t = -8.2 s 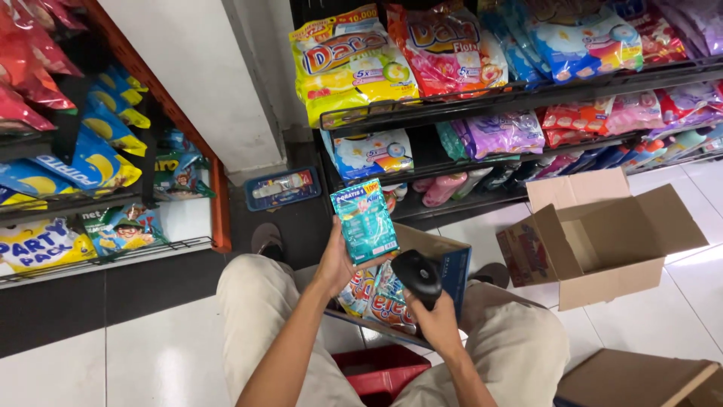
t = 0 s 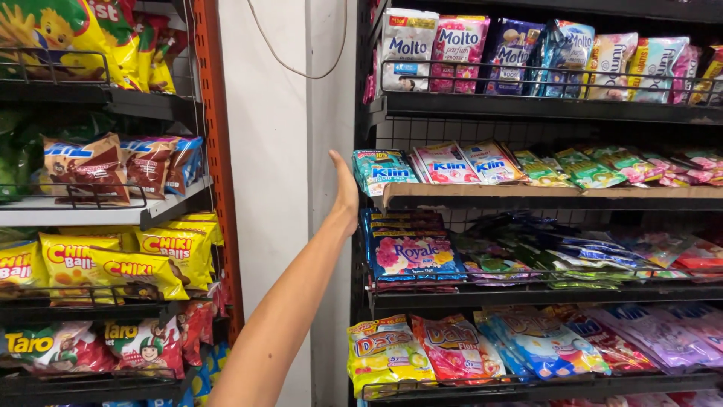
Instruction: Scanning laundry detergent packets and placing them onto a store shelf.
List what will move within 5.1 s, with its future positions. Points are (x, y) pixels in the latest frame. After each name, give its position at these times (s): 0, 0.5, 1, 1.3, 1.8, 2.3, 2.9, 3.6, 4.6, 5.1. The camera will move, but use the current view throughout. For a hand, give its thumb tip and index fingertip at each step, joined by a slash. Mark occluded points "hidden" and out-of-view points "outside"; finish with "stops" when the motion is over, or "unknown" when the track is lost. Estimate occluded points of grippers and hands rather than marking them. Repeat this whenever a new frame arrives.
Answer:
left hand: (332, 154)/(371, 163) (334, 213)/(337, 196) outside outside outside outside outside outside outside outside

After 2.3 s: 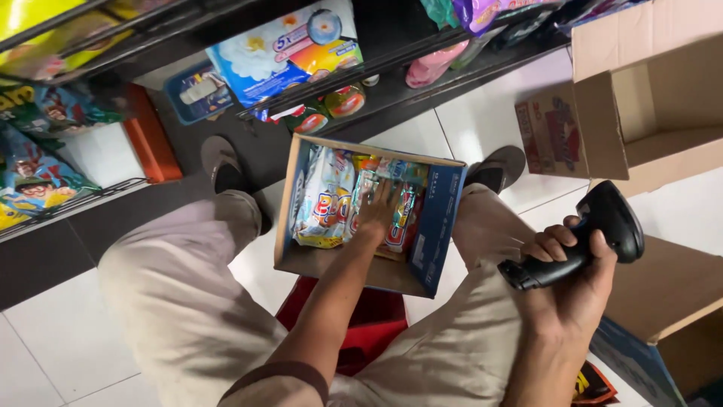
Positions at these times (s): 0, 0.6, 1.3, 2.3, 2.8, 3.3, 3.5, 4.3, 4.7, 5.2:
black handheld barcode scanner: (587, 235) (587, 241) (535, 239) (439, 221) (399, 222) (350, 239) stops
teal Klin detergent packet: (384, 208) (383, 233) (335, 250) (325, 317) (215, 223) (204, 227) (205, 229) stops
left hand: (382, 211)/(399, 184) (368, 224)/(379, 214) (341, 202)/(350, 192) (329, 271)/(362, 253) (286, 211)/(281, 177) (271, 205)/(270, 178) stops
right hand: (601, 239)/(578, 233) (590, 240)/(571, 230) (532, 230)/(523, 224) (404, 228)/(413, 220) (378, 238)/(379, 240) (334, 262)/(347, 258) (333, 265)/(345, 259) stops

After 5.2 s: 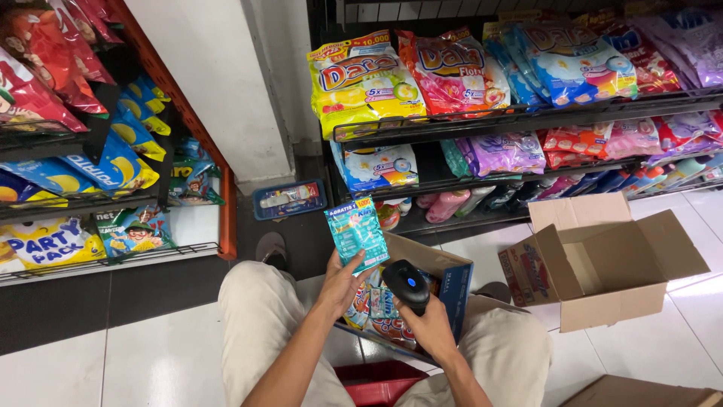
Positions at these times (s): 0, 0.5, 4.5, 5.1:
teal Klin detergent packet: (357, 235) (357, 235) outside outside
left hand: (363, 251)/(361, 239) (363, 251)/(361, 240) outside outside

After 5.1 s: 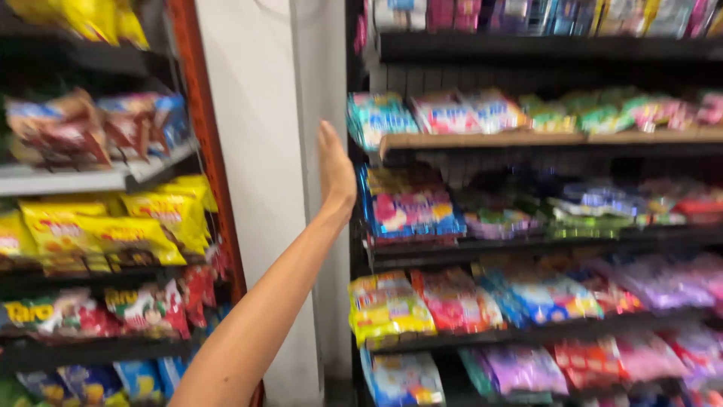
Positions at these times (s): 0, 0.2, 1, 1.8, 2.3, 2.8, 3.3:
left hand: (329, 129)/(329, 123) (337, 237)/(326, 210) outside outside outside outside outside

